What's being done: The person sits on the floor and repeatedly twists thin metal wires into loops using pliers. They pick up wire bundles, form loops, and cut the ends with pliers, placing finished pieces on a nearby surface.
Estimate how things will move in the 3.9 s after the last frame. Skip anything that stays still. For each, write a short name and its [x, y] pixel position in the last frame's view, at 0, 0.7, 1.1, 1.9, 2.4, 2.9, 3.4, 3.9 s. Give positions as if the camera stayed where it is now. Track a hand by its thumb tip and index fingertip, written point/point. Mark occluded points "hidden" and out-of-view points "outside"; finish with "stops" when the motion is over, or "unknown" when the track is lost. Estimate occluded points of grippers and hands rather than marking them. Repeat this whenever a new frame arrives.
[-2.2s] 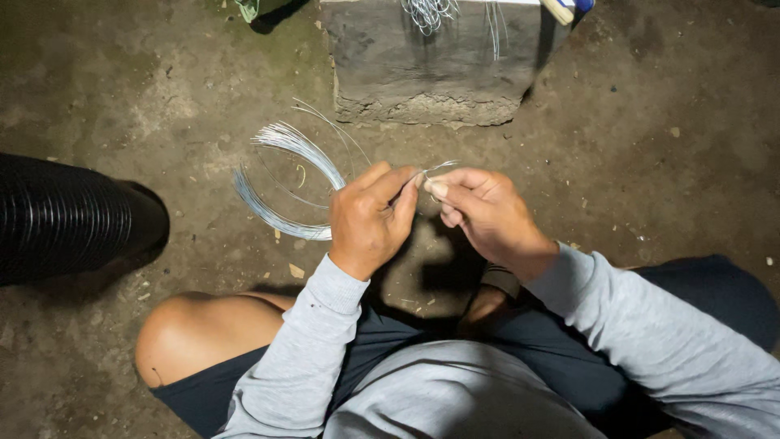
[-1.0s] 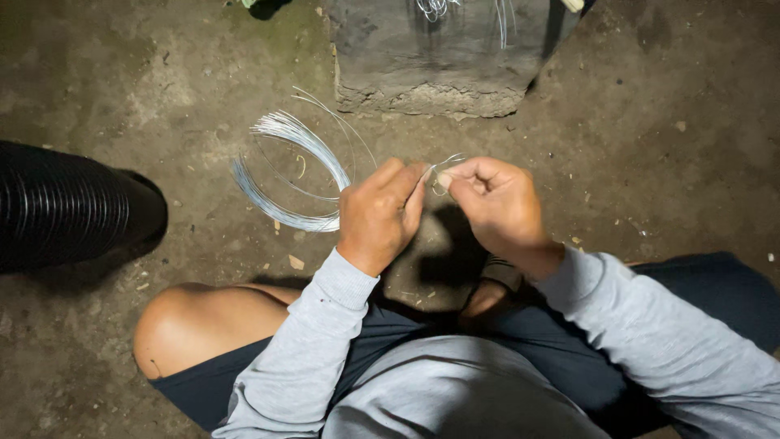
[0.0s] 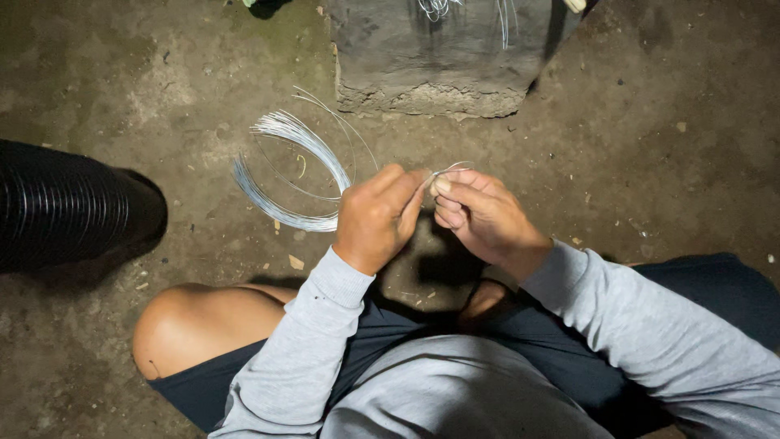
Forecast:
thin silver wire strands: [435, 173] [436, 185] [446, 198] [436, 190] [442, 204] [448, 210] [448, 208] [324, 134]
left hand: [422, 188]/[426, 175] [428, 193]/[430, 185] [442, 207]/[441, 199] [426, 202]/[428, 191] [434, 213]/[433, 202] [437, 219]/[431, 213] [441, 214]/[437, 210] [441, 193]/[423, 167]
right hand: [448, 186]/[441, 192] [452, 202]/[452, 179] [467, 197]/[467, 197] [452, 202]/[445, 186] [458, 211]/[456, 209] [460, 209]/[462, 225] [462, 213]/[465, 207] [465, 163]/[461, 160]

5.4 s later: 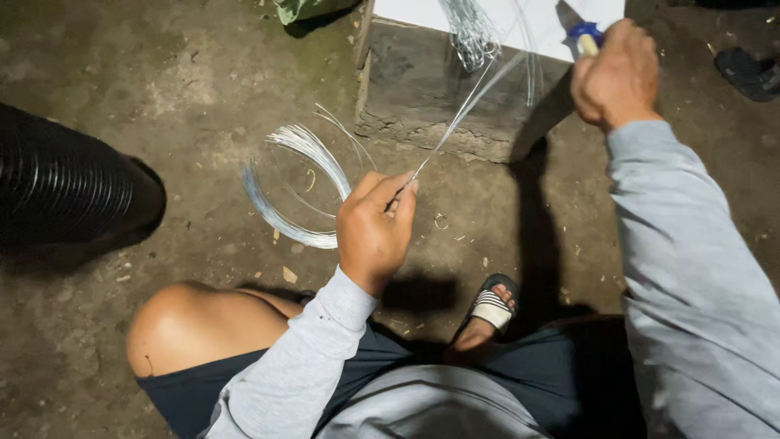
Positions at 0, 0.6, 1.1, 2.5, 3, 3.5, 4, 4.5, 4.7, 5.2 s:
blue and cream handled pliers: [585, 39] [514, 222] [462, 228] [465, 231] [465, 233] [471, 235] [470, 230] [468, 233] stops
thin silver wire strands: [453, 124] [493, 107] [502, 115] [488, 124] [503, 145] [515, 146] [510, 140] [501, 139] [506, 137] [499, 143]
left hand: [412, 186]/[409, 171] [410, 190]/[411, 172] [412, 206]/[417, 187] [424, 208]/[426, 196] [426, 203]/[431, 202] [425, 201]/[438, 203] [431, 211]/[430, 192] [427, 210]/[431, 191] [429, 210]/[432, 191] [424, 205]/[431, 197]
right hand: [593, 55]/[613, 41] [512, 237]/[512, 237] [464, 251]/[474, 258] [458, 251]/[467, 246] [456, 252]/[467, 246] [465, 247]/[468, 238] [464, 245]/[472, 234] [460, 252]/[459, 239] [462, 252]/[464, 239] [464, 252]/[470, 242]

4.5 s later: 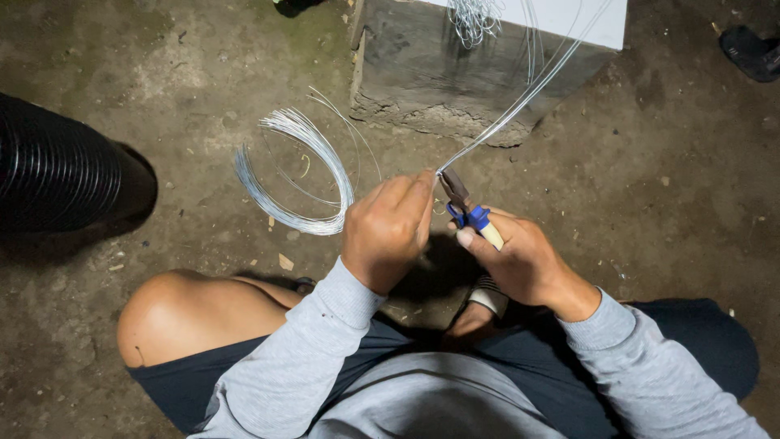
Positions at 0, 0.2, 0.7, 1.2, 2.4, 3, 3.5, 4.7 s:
blue and cream handled pliers: [470, 216] [473, 216] [475, 219] [476, 220] [476, 219] [516, 172] [596, 17] [589, 3]
thin silver wire strands: [503, 119] [509, 118] [502, 124] [496, 122] [489, 112] [466, 93] [402, 91] [376, 66]
left hand: [427, 194]/[431, 175] [428, 194]/[432, 174] [423, 189]/[431, 181] [431, 185]/[436, 184] [428, 186]/[438, 188] [420, 179]/[436, 177] [420, 177]/[426, 167] [410, 168]/[408, 159]
right hand: [460, 238]/[458, 225] [462, 238]/[464, 224] [464, 238]/[470, 228] [465, 237]/[471, 224] [463, 234]/[468, 221] [502, 186]/[506, 188] [578, 32]/[620, 11] [423, 146]/[424, 135]

